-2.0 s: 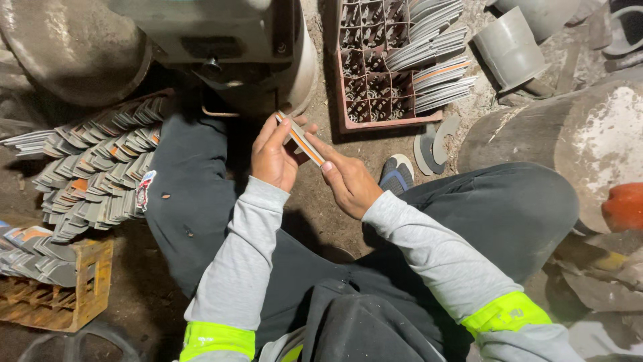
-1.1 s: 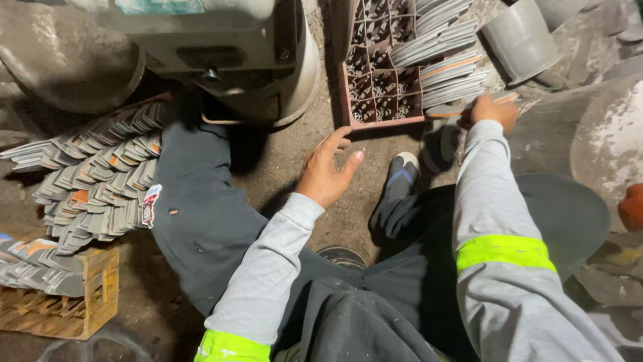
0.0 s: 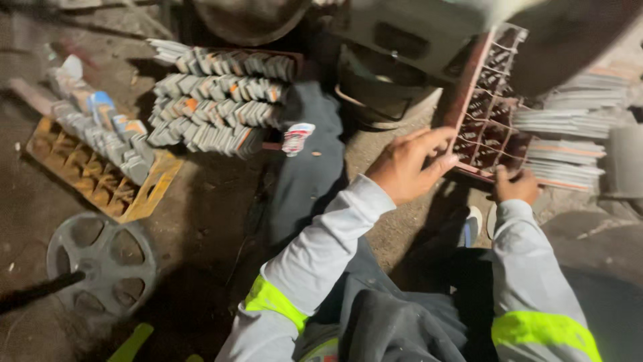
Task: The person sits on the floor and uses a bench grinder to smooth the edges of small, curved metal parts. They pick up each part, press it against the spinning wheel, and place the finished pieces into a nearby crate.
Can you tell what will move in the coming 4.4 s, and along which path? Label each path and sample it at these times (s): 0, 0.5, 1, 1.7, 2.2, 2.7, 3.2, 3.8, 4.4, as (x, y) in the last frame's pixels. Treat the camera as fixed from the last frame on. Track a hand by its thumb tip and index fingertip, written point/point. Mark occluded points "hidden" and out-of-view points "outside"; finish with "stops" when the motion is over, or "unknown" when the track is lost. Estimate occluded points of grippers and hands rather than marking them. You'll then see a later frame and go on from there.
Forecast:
thin stack of grey and orange curved plates: (559, 183) (567, 172) stops
thick stack of grey and orange curved plates: (246, 142) (246, 142) (246, 142) (251, 124) (243, 132) (234, 151) (260, 323) (338, 312) (443, 186)
left hand: (454, 159)/(453, 131) (240, 154)/(216, 139) (264, 157)/(243, 146) (276, 131)/(261, 132) (262, 143)/(247, 142) (260, 168)/(245, 166) (256, 289)/(275, 252) (306, 290)/(347, 255) (379, 182)/(384, 136)
right hand: (498, 162)/(513, 169) (438, 201)/(447, 196) (430, 211)/(436, 206) (423, 212)/(431, 205) (421, 212)/(429, 203) (419, 204)/(424, 192) (323, 335)/(295, 253) (365, 339)/(363, 299) (434, 231)/(436, 203)

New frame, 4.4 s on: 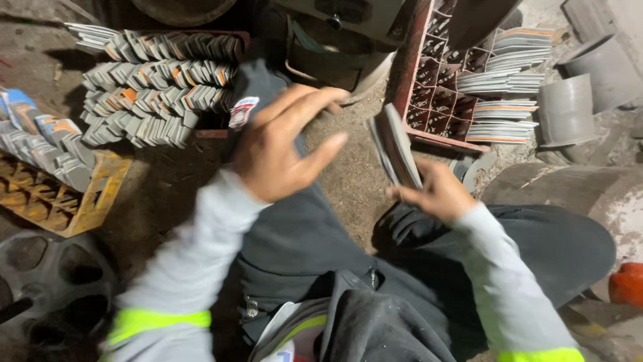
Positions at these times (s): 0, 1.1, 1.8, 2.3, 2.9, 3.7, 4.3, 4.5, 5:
thick stack of grey and orange curved plates: (395, 151) hidden (363, 127) (366, 135) (372, 157) stops
curved grey plate with a pointed tip: hidden hidden hidden hidden hidden (478, 139) (472, 148) (474, 143) (464, 93)
left hand: (338, 140)/(338, 95) (379, 178)/(380, 169) (401, 162)/(401, 154) (396, 171)/(397, 164) (394, 158)/(395, 148) (382, 154)/(378, 135) (389, 225)/(388, 192) (418, 203)/(424, 153) (441, 141)/(446, 118)
right hand: (391, 195)/(391, 172) (324, 162)/(337, 150) (356, 161)/(368, 149) (349, 161)/(362, 150) (351, 158)/(363, 146) (452, 177)/(457, 169) (467, 159)/(477, 151) (462, 151)/(467, 150) (491, 99)/(489, 75)

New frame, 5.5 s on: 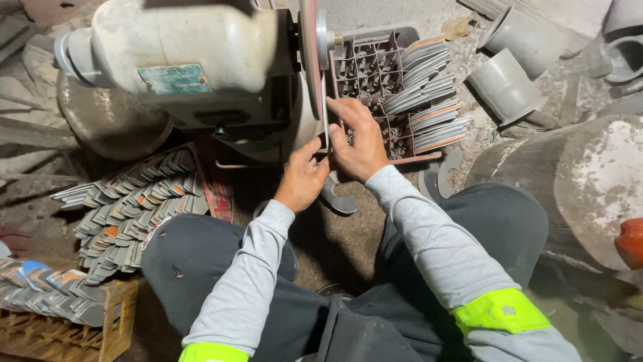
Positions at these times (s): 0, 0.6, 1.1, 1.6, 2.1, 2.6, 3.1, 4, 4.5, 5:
curved grey plate with a pointed tip: (325, 116) (336, 141) (324, 116) (344, 145) (322, 113) (323, 117) (346, 139) (327, 105) (324, 105) (343, 116)
left hand: (331, 160)/(335, 137) (327, 190)/(322, 157) (334, 155)/(330, 129) (327, 198)/(326, 164) (332, 156)/(328, 133) (333, 170)/(334, 148) (338, 192)/(331, 160) (331, 149)/(324, 123) (328, 142)/(326, 121) (339, 168)/(335, 139)
right hand: (336, 126)/(329, 97) (349, 149)/(342, 129) (341, 118)/(325, 86) (352, 158)/(343, 139) (338, 119)/(326, 88) (340, 138)/(325, 101) (361, 158)/(346, 130) (345, 122)/(331, 84) (340, 120)/(328, 82) (349, 136)/(343, 113)

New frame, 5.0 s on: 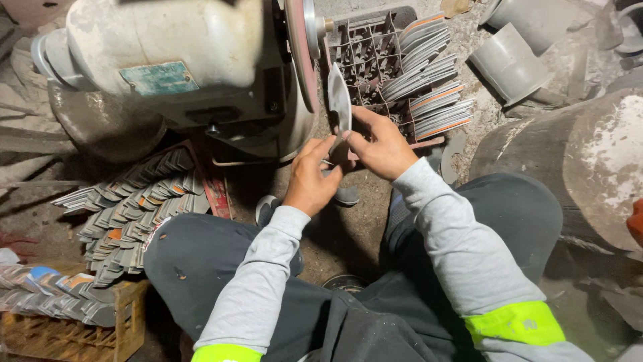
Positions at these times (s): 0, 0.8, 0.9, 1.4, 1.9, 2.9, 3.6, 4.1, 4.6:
curved grey plate with a pointed tip: (342, 113) (392, 99) (385, 105) (361, 119) (349, 105) (339, 139) (321, 131) (338, 127) (319, 100)
left hand: (340, 167)/(335, 138) outside/(463, 339) (409, 247)/(414, 227) (356, 185)/(341, 149) (345, 170)/(336, 138) (323, 193)/(317, 161) (334, 184)/(337, 165) (341, 184)/(337, 155) (328, 131)/(330, 121)
right hand: (348, 134)/(341, 110) (404, 110)/(395, 100) (397, 119)/(393, 108) (363, 139)/(376, 127) (355, 134)/(354, 113) (366, 163)/(345, 133) (340, 151)/(320, 109) (350, 159)/(335, 119) (335, 107)/(321, 66)

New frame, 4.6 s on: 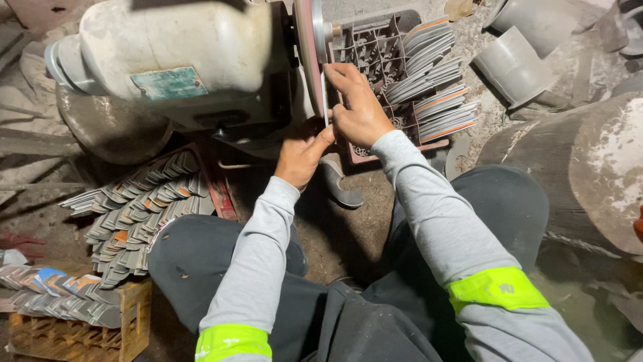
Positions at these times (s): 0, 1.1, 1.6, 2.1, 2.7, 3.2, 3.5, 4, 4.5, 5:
curved grey plate with a pointed tip: (325, 101) (348, 157) (326, 114) (331, 148) (330, 130) (343, 152) (356, 137) (359, 144) (331, 115) (340, 173)
left hand: (334, 131)/(335, 121) (358, 192)/(337, 150) (333, 140)/(332, 116) (341, 185)/(311, 150) (343, 174)/(337, 143) (336, 191)/(319, 156) (316, 174)/(325, 172) (353, 187)/(331, 153) (341, 153)/(345, 134) (340, 214)/(332, 188)
right hand: (340, 107)/(326, 66) (378, 131)/(371, 114) (344, 115)/(325, 76) (371, 162)/(351, 140) (348, 146)/(329, 113) (375, 142)/(366, 136) (390, 127)/(381, 118) (359, 146)/(360, 137) (348, 114)/(329, 84) (372, 185)/(344, 161)

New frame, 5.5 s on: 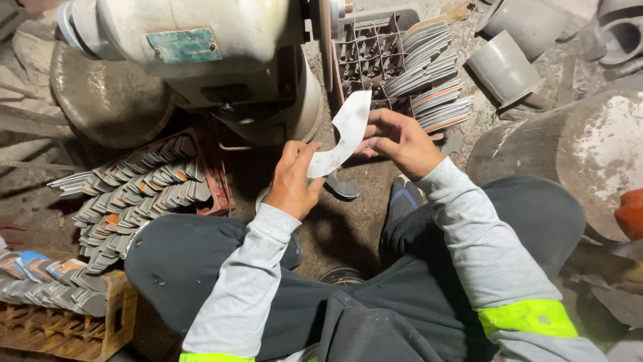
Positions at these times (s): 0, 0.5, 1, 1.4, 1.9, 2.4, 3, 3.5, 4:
curved grey plate with a pointed tip: (347, 136) (333, 94) (349, 148) (364, 146) (341, 223) (350, 228) stops
curved dark grey plate: hidden hidden hidden hidden hidden (329, 168) (356, 161) (337, 98) (357, 134)
left hand: (321, 180)/(319, 145) (341, 133)/(338, 113) (340, 193)/(335, 163) (332, 189)/(335, 151) (295, 150)/(292, 126) (304, 172)/(296, 146) (350, 195)/(361, 175) (348, 137)/(350, 123) (343, 180)/(326, 143)
right hand: (371, 139)/(359, 122) (349, 94)/(335, 56) (363, 159)/(350, 138) (376, 139)/(369, 130) (338, 211)/(334, 205) (341, 191)/(339, 181) (382, 136)/(369, 121) (356, 97)/(342, 60) (375, 139)/(360, 114)

